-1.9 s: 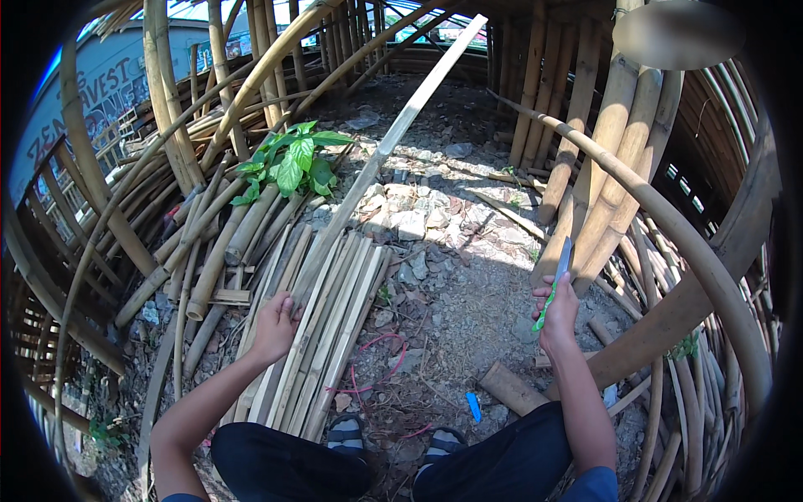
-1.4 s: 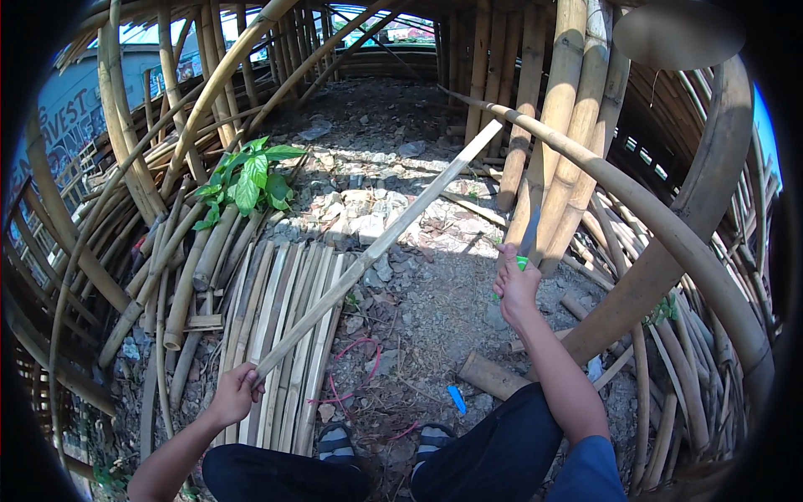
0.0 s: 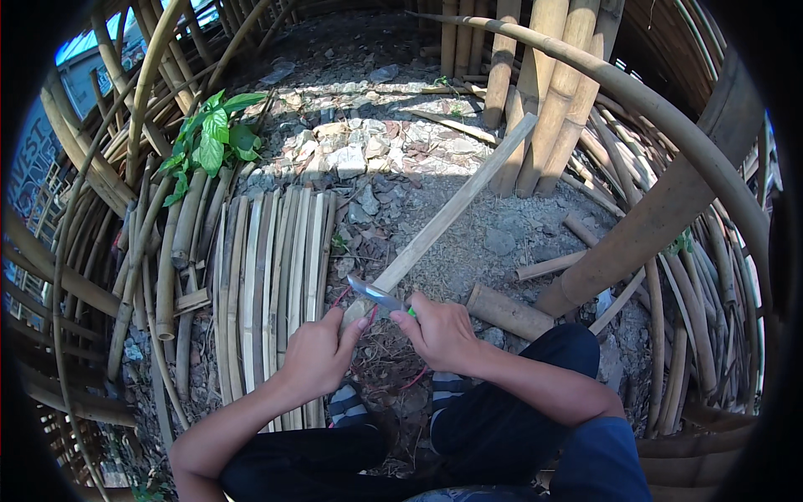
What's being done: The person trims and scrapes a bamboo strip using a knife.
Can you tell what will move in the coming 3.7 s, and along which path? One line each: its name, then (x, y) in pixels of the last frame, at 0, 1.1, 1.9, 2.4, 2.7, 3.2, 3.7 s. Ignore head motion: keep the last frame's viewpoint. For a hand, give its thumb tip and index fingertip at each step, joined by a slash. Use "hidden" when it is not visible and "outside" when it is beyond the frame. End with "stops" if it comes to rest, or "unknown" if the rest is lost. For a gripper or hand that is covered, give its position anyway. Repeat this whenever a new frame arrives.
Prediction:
long flat bamboo strip: (399, 269) (358, 253) (377, 279) (376, 274) (370, 268) (365, 275) (367, 284)
knife with green handle: (399, 306) (508, 201) (443, 254) (436, 255) (453, 228) (482, 193) (469, 201)
left hand: (362, 322)/(339, 337) (310, 335)/(289, 359) (338, 334)/(315, 363) (329, 338)/(306, 367) (319, 337)/(299, 363) (311, 348)/(291, 373) (310, 356)/(287, 385)
right hand: (395, 314)/(419, 315) (508, 209)/(511, 237) (423, 270)/(450, 278) (421, 266)/(450, 277) (444, 233)/(471, 243) (476, 196)/(500, 210) (468, 200)/(489, 210)

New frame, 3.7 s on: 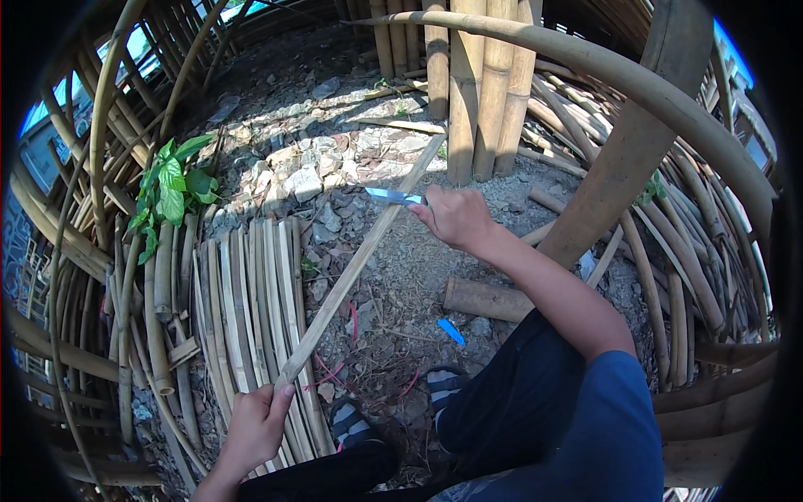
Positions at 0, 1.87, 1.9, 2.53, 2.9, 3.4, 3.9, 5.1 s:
long flat bamboo strip: (330, 305) (316, 293) (315, 298) (318, 289) (330, 288) (326, 288) (310, 297) (319, 296)
knife with green handle: (417, 201) (399, 235) (381, 258) (349, 303) (336, 340) (333, 337) (360, 279) (339, 340)
left hand: (289, 386)/(276, 417) (276, 381)/(277, 399) (284, 376)/(282, 392) (290, 360)/(278, 388) (295, 361)/(284, 392) (288, 363)/(280, 392) (280, 363)/(271, 393) (283, 374)/(270, 404)
right hand: (415, 200)/(440, 205) (393, 245)/(412, 252) (375, 275)/(396, 277) (345, 319)/(373, 316) (331, 348)/(360, 337) (330, 347)/(361, 338) (351, 291)/(387, 287) (336, 346)/(369, 342)

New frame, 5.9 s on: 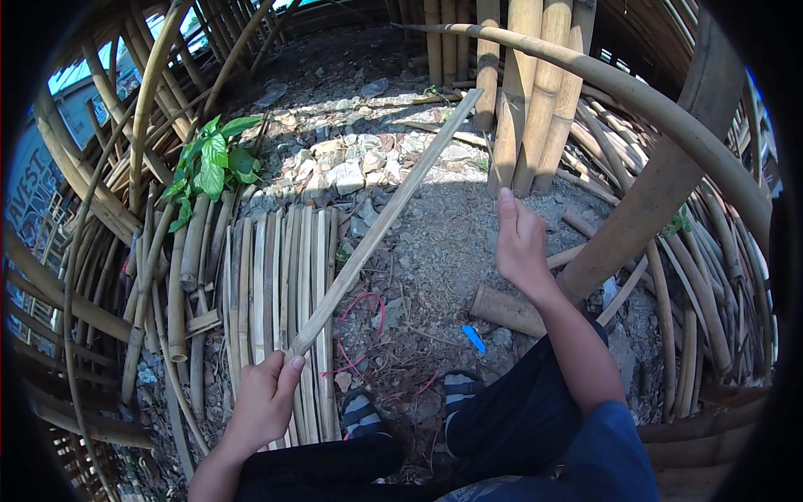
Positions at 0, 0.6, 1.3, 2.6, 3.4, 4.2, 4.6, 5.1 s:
long flat bamboo strip: (340, 286) (375, 277) (365, 271) (359, 275) (360, 279) (362, 280) (370, 283) (361, 280)
knife with green handle: (501, 187) (390, 300) (398, 292) (483, 176) (457, 210) (436, 238) (390, 307) (437, 230)
left hand: (299, 358)/(284, 387) (322, 352)/(304, 380) (311, 354)/(294, 384) (305, 362)/(288, 389) (311, 356)/(294, 380) (316, 356)/(295, 379) (327, 353)/(302, 374) (321, 349)/(300, 372)
right hand: (498, 194)/(499, 225) (383, 308)/(413, 312) (395, 296)/(425, 302) (481, 177)/(499, 195) (448, 221)/(473, 228) (439, 247)/(457, 258) (388, 314)/(417, 311) (434, 238)/(457, 248)

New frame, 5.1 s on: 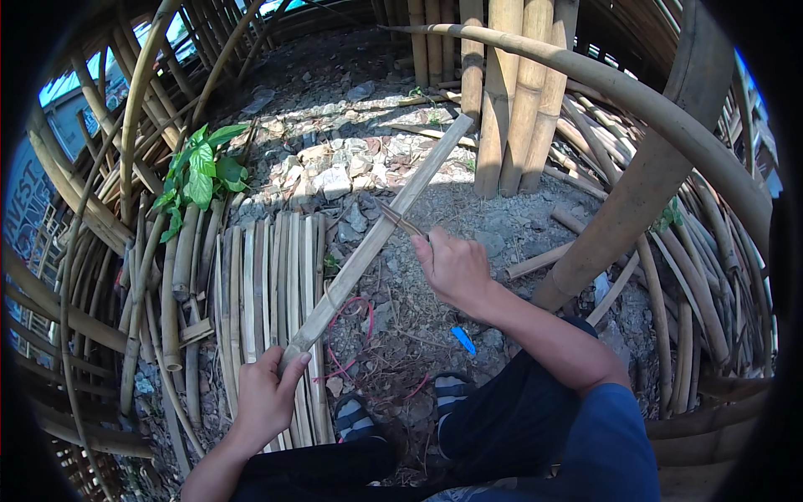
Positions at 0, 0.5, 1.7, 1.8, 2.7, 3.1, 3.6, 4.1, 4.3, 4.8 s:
long flat bamboo strip: (343, 286) (348, 286) (360, 290) (352, 290) (344, 282) (311, 335) (325, 337) (309, 330) (318, 321) (332, 305)
knife with green handle: (418, 233) (464, 182) (484, 165) (461, 193) (521, 160) (514, 223) (378, 308) (498, 193) (483, 209) (369, 300)
left hand: (305, 356)/(286, 378) (304, 363)/(285, 386) (304, 374)/(283, 398) (299, 374)/(279, 398) (291, 369)/(276, 393) (306, 351)/(283, 359) (338, 342)/(313, 350) (320, 335)/(298, 347) (320, 334)/(301, 345) (323, 331)/(309, 346)
right hand: (415, 242)/(439, 251) (458, 186)/(475, 201) (489, 172)/(500, 191) (462, 197)/(477, 209) (531, 161)/(527, 185) (514, 240)/(535, 231) (353, 323)/(367, 327) (480, 187)/(485, 207) (482, 209)/(483, 238) (365, 308)/(392, 308)

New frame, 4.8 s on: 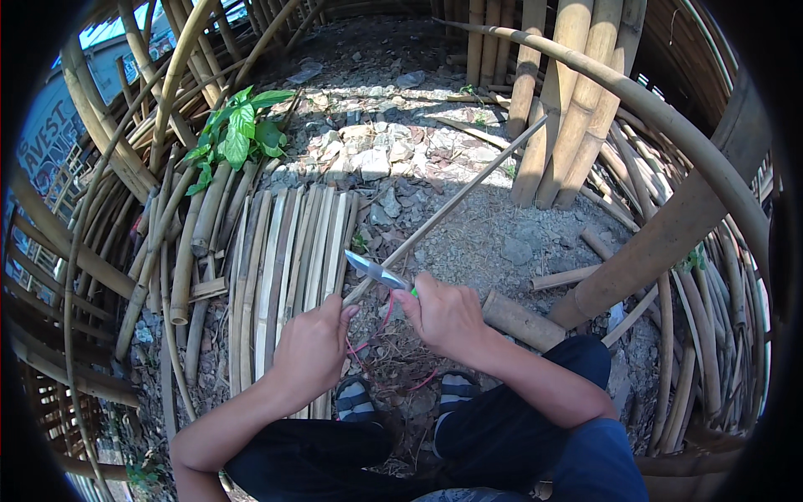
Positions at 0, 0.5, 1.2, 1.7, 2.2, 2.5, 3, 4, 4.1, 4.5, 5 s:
long flat bamboo strip: (366, 284) (376, 279) (391, 271) (385, 271) (388, 272) (389, 273) (385, 270) stops
knife with green handle: (403, 285) (412, 276) (406, 297) (440, 258) (441, 252) (437, 256) (482, 213) (500, 191) (467, 213) (464, 219) (458, 227)
left hand: (353, 308)/(334, 322) (350, 316)/(334, 327) (346, 325)/(327, 341) (339, 323)/(323, 343) (338, 323)/(323, 343) (336, 328)/(319, 350) (324, 334)/(311, 356) stops
right hand: (399, 293)/(424, 297) (408, 283)/(433, 290) (400, 306)/(429, 307) (432, 265)/(460, 272) (444, 248)/(469, 258) (436, 265)/(459, 276) (474, 216)/(497, 226) (494, 194)/(512, 206) (467, 221)/(486, 233) (460, 223)/(482, 230) (463, 226)/(486, 239)

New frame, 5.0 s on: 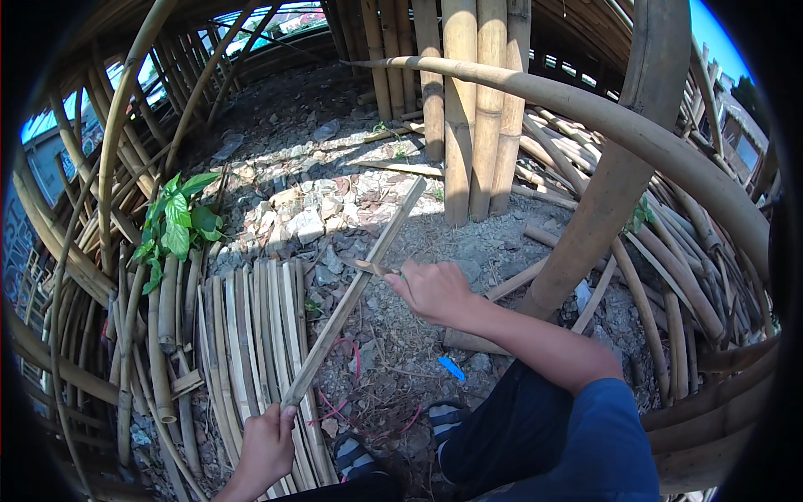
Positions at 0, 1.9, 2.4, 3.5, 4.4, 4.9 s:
long flat bamboo strip: (330, 335) (339, 326) (341, 339) (301, 312) (317, 328) (326, 328)
knife with green handle: (390, 272) (448, 204) (466, 194) (484, 192) (457, 195) (455, 203)
left hand: (291, 409)/(287, 430) (289, 413)/(281, 430) (295, 417)/(285, 434) (261, 408)/(260, 431) (271, 410)/(268, 431) (272, 414)/(264, 434)
right hand: (394, 270)/(421, 275) (443, 209)/(461, 223) (467, 196)/(481, 213) (486, 196)/(499, 213) (456, 195)/(469, 220) (460, 210)/(466, 220)

